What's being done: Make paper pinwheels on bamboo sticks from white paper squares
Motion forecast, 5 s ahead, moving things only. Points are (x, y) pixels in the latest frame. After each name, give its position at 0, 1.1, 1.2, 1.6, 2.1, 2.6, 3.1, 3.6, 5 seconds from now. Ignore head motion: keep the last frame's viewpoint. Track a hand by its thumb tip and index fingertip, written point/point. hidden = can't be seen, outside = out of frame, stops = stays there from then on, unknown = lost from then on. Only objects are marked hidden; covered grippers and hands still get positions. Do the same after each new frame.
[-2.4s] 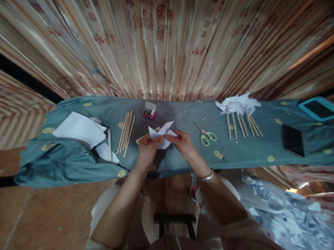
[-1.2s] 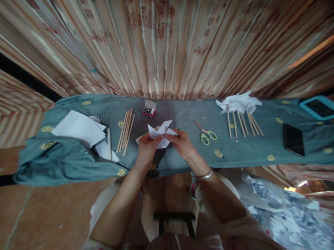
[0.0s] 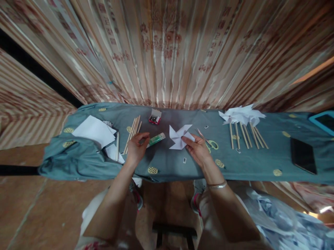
white paper pinwheel: (180, 137) (183, 136) (183, 137) (177, 146) (175, 164) (180, 157) (182, 155) (182, 155) (178, 148)
bamboo stick: (138, 129) (138, 136) (137, 135) (152, 144) (170, 159) (177, 163) (174, 166) (175, 166) (169, 171)
left hand: (150, 138)/(150, 135) (136, 138)/(138, 134) (135, 137)/(137, 133) (154, 148)/(153, 144) (169, 164)/(169, 170) (173, 167)/(173, 174) (172, 168)/(168, 177) (173, 169)/(171, 175) (173, 166)/(174, 165)
right hand: (182, 138)/(182, 136) (185, 138)/(185, 135) (185, 138)/(185, 135) (178, 149)/(178, 146) (181, 166)/(179, 166) (190, 160)/(185, 157) (192, 159)/(187, 156) (191, 159)/(187, 157) (180, 148)/(180, 148)

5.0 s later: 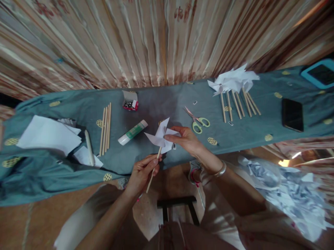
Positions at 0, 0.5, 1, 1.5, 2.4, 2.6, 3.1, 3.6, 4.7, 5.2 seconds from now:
white paper pinwheel: (163, 137) (162, 145) (164, 150) (166, 152) (167, 151) (167, 152) (166, 151) (166, 150) (157, 124) (161, 122)
bamboo stick: (154, 168) (158, 179) (162, 183) (168, 182) (171, 181) (171, 181) (171, 180) (170, 180) (161, 153) (163, 151)
left hand: (159, 159)/(161, 156) (163, 170)/(164, 164) (167, 172)/(166, 170) (172, 174)/(170, 172) (175, 173)/(173, 171) (175, 173)/(173, 171) (175, 173)/(173, 171) (175, 174)/(172, 171) (165, 149)/(164, 145) (168, 147)/(166, 143)
right hand: (163, 138)/(165, 136) (163, 147)/(165, 143) (166, 149)/(167, 146) (168, 153)/(170, 149) (167, 156)/(169, 149) (168, 153)/(170, 149) (167, 156)/(171, 148) (164, 154)/(169, 147) (163, 129)/(164, 125) (168, 122)/(164, 120)

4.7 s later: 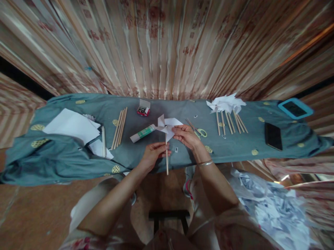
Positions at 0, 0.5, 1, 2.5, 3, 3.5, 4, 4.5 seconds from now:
white paper pinwheel: (167, 127) (170, 125) (172, 127) (169, 126) (167, 121) (172, 120) (172, 120) (175, 122)
bamboo stick: (167, 151) (169, 149) (169, 153) (168, 152) (168, 147) (170, 144) stops
small metal thumbtack: (166, 126) (170, 125) (172, 127) (169, 126) (167, 121) (172, 120) (172, 119) (175, 122)
right hand: (172, 130)/(171, 129) (177, 125)/(172, 124) (175, 126)/(174, 118) (171, 127)/(172, 119) (168, 134)/(172, 133) (170, 130)/(173, 129) (180, 125)/(178, 123) (183, 122)/(180, 122)

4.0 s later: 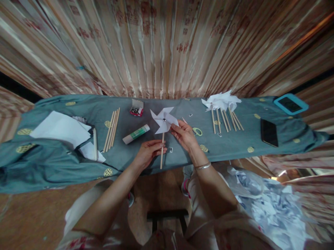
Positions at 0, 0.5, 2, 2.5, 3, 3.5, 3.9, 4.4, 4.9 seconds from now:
white paper pinwheel: (164, 120) (168, 122) (172, 122) (173, 123) (172, 124) (172, 123) (168, 127) (162, 133) (160, 135)
bamboo stick: (162, 145) (163, 147) (162, 139) (162, 140) (161, 141) (159, 139) (155, 132) hidden hidden
small metal thumbtack: (164, 119) (168, 122) (172, 122) (173, 122) (173, 124) (172, 123) (168, 127) (163, 132) (161, 135)
left hand: (166, 145)/(165, 143) (167, 146)/(165, 144) (164, 141)/(163, 140) (163, 142)/(164, 141) (163, 143)/(163, 143) (162, 141)/(162, 140) (153, 136)/(155, 134) (164, 136)/(162, 135) (162, 136)/(159, 138)
right hand: (172, 125)/(171, 123) (175, 122)/(173, 121) (173, 122)/(176, 121) (172, 123)/(178, 122) (173, 126)/(176, 123) (171, 124)/(176, 122) (169, 129)/(172, 125) (163, 133)/(166, 131) (162, 136)/(165, 133)

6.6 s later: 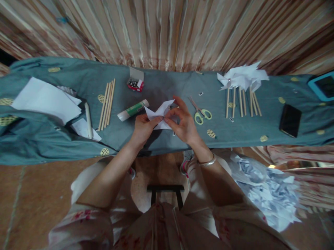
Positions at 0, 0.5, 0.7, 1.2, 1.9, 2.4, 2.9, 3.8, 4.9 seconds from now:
white paper pinwheel: (161, 115) (159, 113) (158, 112) (161, 113) (163, 114) (163, 114) (163, 114) (143, 102) (155, 111)
left hand: (164, 118)/(161, 119) (160, 114)/(157, 115) (160, 114)/(156, 115) (164, 115)/(161, 116) (165, 116)/(163, 117) (166, 117)/(164, 118) (166, 117)/(164, 117) (145, 105)/(143, 104) (156, 113)/(153, 113)
right hand: (164, 119)/(166, 119) (177, 114)/(178, 114) (176, 115)/(176, 113) (169, 122)/(168, 121) (169, 119)/(169, 121) (169, 118)/(169, 119) (169, 119)/(169, 119) (178, 120)/(174, 121) (178, 124)/(177, 126)

